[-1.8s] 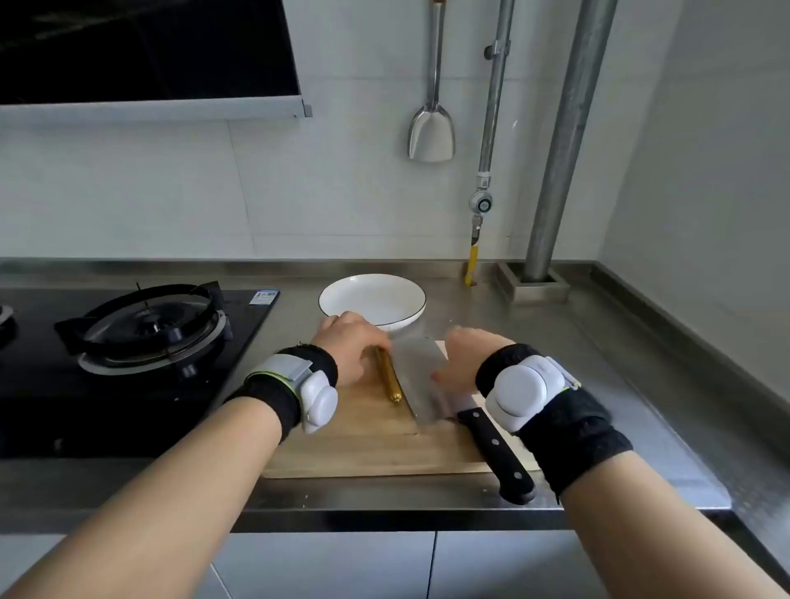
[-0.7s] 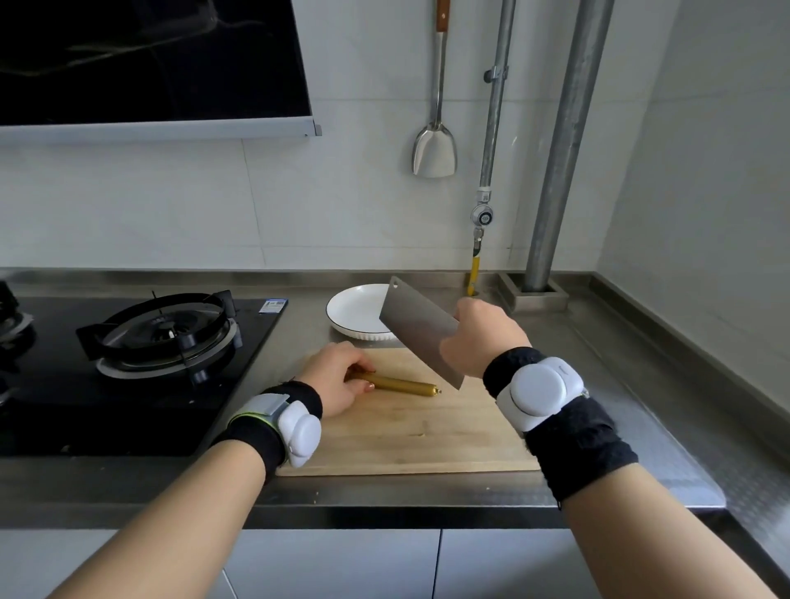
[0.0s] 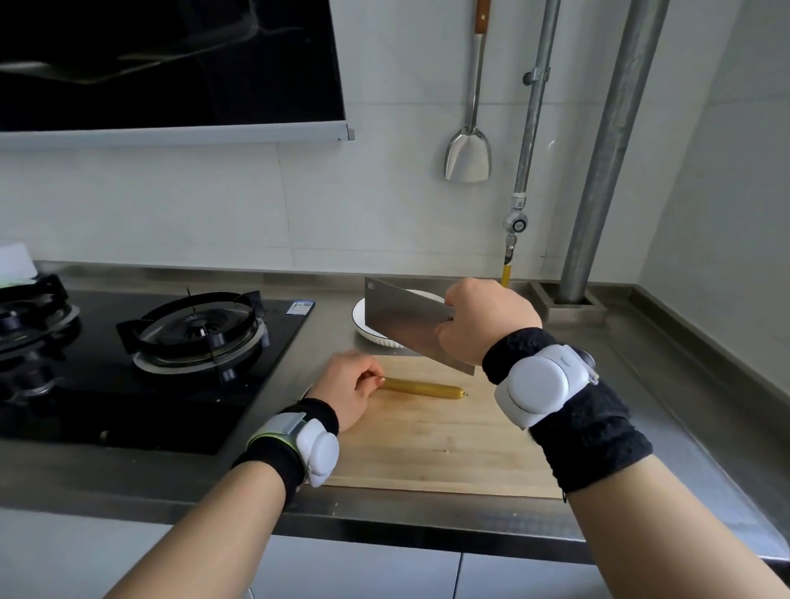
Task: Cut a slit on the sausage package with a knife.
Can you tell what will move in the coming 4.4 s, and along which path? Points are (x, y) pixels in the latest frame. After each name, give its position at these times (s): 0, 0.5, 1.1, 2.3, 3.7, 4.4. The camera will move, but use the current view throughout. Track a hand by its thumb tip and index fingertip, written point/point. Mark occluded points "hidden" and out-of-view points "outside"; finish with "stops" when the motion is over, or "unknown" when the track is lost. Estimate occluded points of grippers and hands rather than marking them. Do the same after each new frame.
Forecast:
cleaver with black handle: (420, 325) (435, 347) (428, 351) (408, 348) (407, 354) (409, 359)
left hand: (377, 378)/(381, 380) (379, 390)/(379, 383) (382, 394)/(376, 382) (386, 391)/(364, 396) (385, 392)/(374, 391) (386, 393)/(375, 391)
right hand: (459, 324)/(461, 324) (465, 328)/(462, 327) (456, 328)/(450, 326) (425, 303)/(431, 311) (425, 319)/(432, 323) (425, 326)/(439, 332)

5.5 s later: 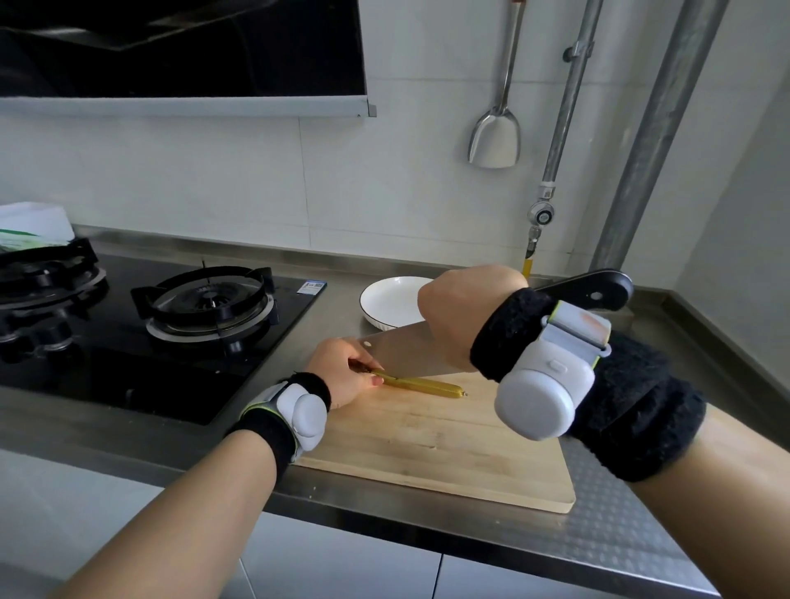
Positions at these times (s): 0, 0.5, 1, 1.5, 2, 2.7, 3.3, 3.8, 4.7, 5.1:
left hand: (381, 383)/(381, 374) (398, 384)/(390, 377) (395, 380)/(385, 362) (393, 379)/(385, 356) (393, 379)/(384, 354) (393, 381)/(387, 359) (393, 382)/(393, 377) (403, 383)/(395, 380) (399, 381)/(397, 359) (402, 379)/(390, 370)
right hand: (448, 308)/(456, 320) (420, 330)/(454, 337) (421, 329)/(452, 349) (426, 340)/(453, 354) (420, 335)/(453, 349) (424, 337)/(455, 351) (449, 348)/(475, 355) (447, 322)/(463, 341) (446, 339)/(462, 349) (468, 331)/(470, 343)

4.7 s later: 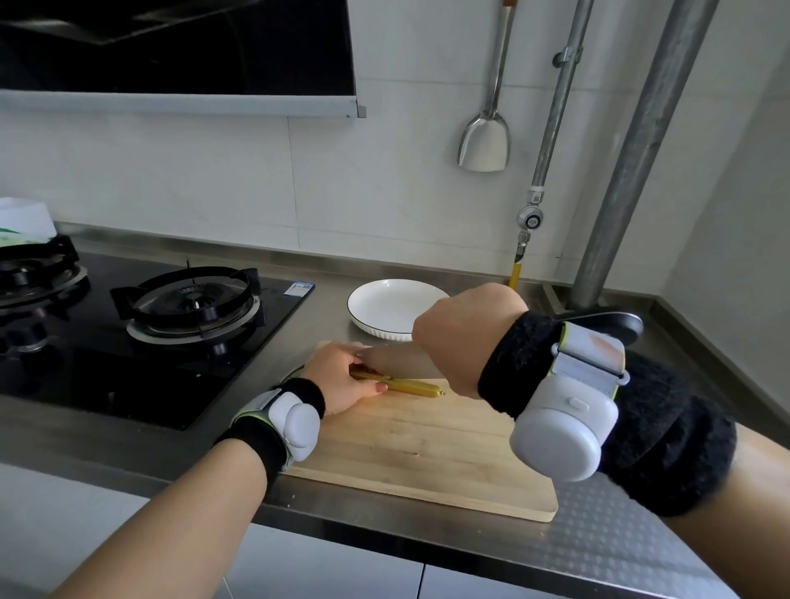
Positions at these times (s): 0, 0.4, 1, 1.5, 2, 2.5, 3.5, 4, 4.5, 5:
cleaver with black handle: (409, 361) (413, 358) (410, 362) (408, 366) (411, 367) (409, 370) (430, 369) stops
left hand: (385, 386)/(383, 363) (388, 384)/(376, 374) (386, 385)/(376, 371) (387, 386)/(376, 366) (384, 387)/(377, 374) (386, 389)/(385, 355) (396, 392)/(387, 375) (407, 393)/(401, 358) (407, 392)/(398, 361) (405, 392)/(399, 365)
right hand: (426, 347)/(445, 356) (452, 337)/(454, 350) (432, 346)/(452, 359) (419, 356)/(445, 368) (419, 346)/(453, 363) (422, 349)/(453, 364) (477, 358)/(470, 362) (440, 355)/(453, 370) (464, 352)/(444, 369) (483, 357)/(482, 369)

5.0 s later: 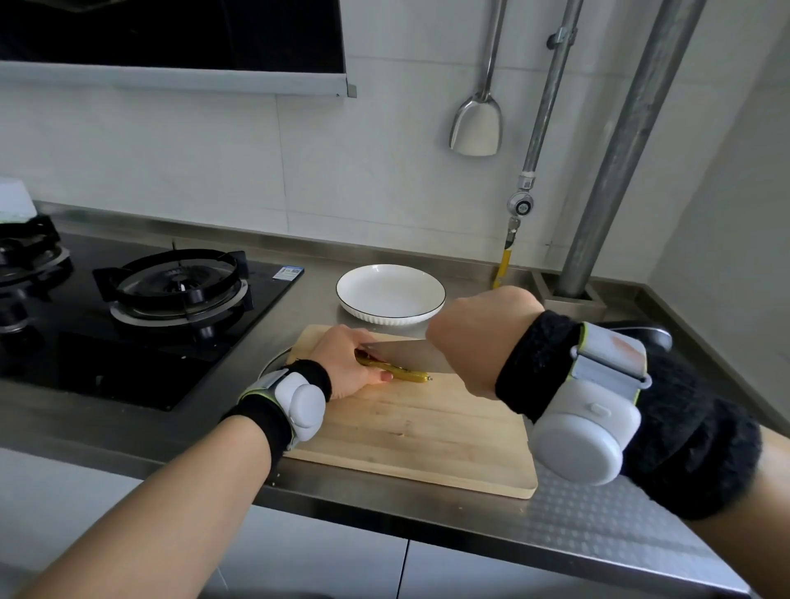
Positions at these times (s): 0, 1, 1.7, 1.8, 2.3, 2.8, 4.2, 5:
sausage in gold wrapper: (391, 369) (389, 367) (385, 364) (384, 362) (385, 363) (383, 362) (433, 377) (431, 378)
cleaver with black handle: (416, 356) (433, 358) (434, 355) (428, 353) (430, 353) (423, 354) (465, 376) (446, 351)
left hand: (392, 374)/(386, 348) (391, 375)/(394, 358) (394, 368)/(388, 344) (394, 366)/(386, 341) (394, 370)/(386, 348) (393, 372)/(386, 347) (443, 374)/(439, 370) (443, 378)/(445, 378)
right hand: (468, 338)/(466, 350) (481, 346)/(481, 354) (478, 347)/(464, 350) (471, 342)/(460, 348) (473, 346)/(459, 351) (473, 344)/(461, 356) (485, 386)/(488, 385) (470, 374)/(473, 378)

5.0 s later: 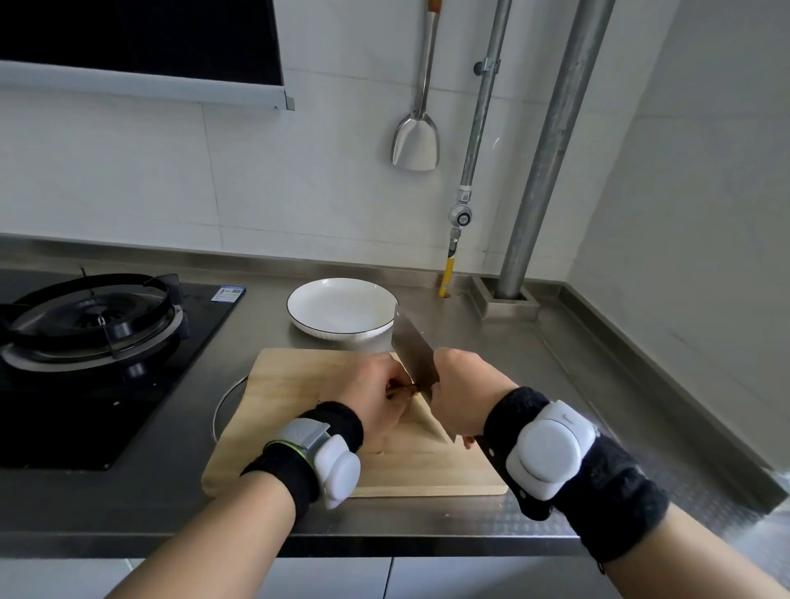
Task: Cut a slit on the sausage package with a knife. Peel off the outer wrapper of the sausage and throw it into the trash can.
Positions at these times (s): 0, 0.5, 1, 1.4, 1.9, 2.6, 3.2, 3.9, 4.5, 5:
sausage in gold wrapper: (399, 390) (400, 388) (398, 390) (398, 389) (397, 388) (384, 365) (331, 379) (348, 342) (332, 360) (331, 356)
cleaver with black handle: (421, 366) (419, 368) (424, 380) (427, 386) (456, 373) (437, 373) (501, 459) stops
left hand: (410, 389)/(412, 389) (410, 386)/(409, 387) (410, 390)/(407, 391) (411, 391)/(404, 391) (395, 393)/(405, 375) (394, 370)/(392, 364) (361, 360)/(357, 344) (361, 353)/(353, 337) (354, 337)/(351, 345) (345, 333)/(347, 346)
right hand: (439, 384)/(443, 387) (440, 387)/(442, 391) (444, 391)/(447, 393) (442, 386)/(447, 389) (466, 391)/(461, 396) (443, 372)/(473, 362) (357, 333)/(360, 347) (372, 339)/(363, 343) (367, 337)/(358, 337) (357, 344)/(357, 347)

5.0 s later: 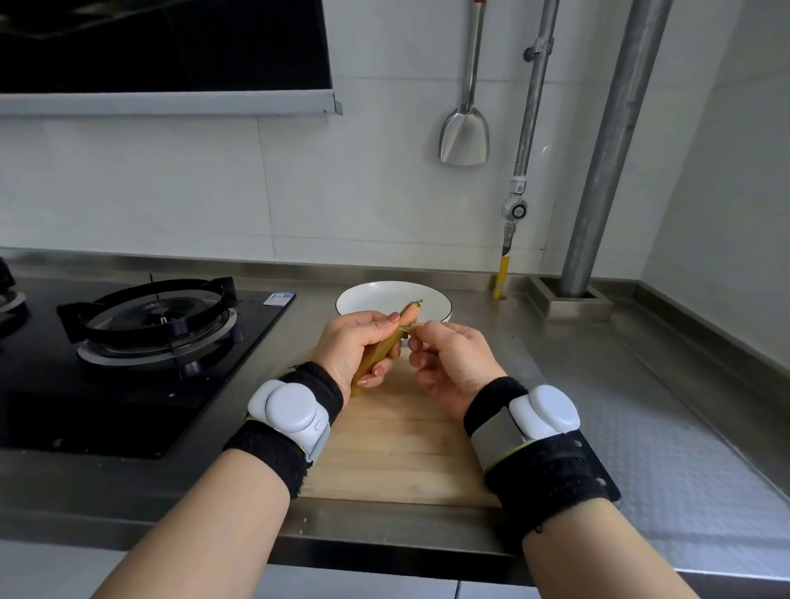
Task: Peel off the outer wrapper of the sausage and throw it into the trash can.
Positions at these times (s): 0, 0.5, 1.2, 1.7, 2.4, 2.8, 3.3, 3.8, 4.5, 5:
sausage in gold wrapper: (384, 347) (380, 344) (387, 356) (388, 352) (388, 353) (408, 342) (407, 321) (403, 326) stops
left hand: (398, 321)/(401, 336) (404, 310)/(392, 334) (415, 321)/(407, 346) (405, 330)/(401, 344) (389, 314)/(390, 312) (388, 309)/(393, 313) (387, 300)/(390, 307) (377, 309)/(385, 316) (374, 307)/(382, 316) (377, 314)/(385, 315)
right hand: (411, 335)/(411, 338) (410, 333)/(404, 338) (429, 307)/(422, 335) (409, 325)/(409, 350) (381, 340)/(387, 339) (404, 331)/(394, 320) (407, 328)/(402, 317) (401, 332)/(400, 319) (401, 333)/(399, 322) (399, 320)/(401, 316)

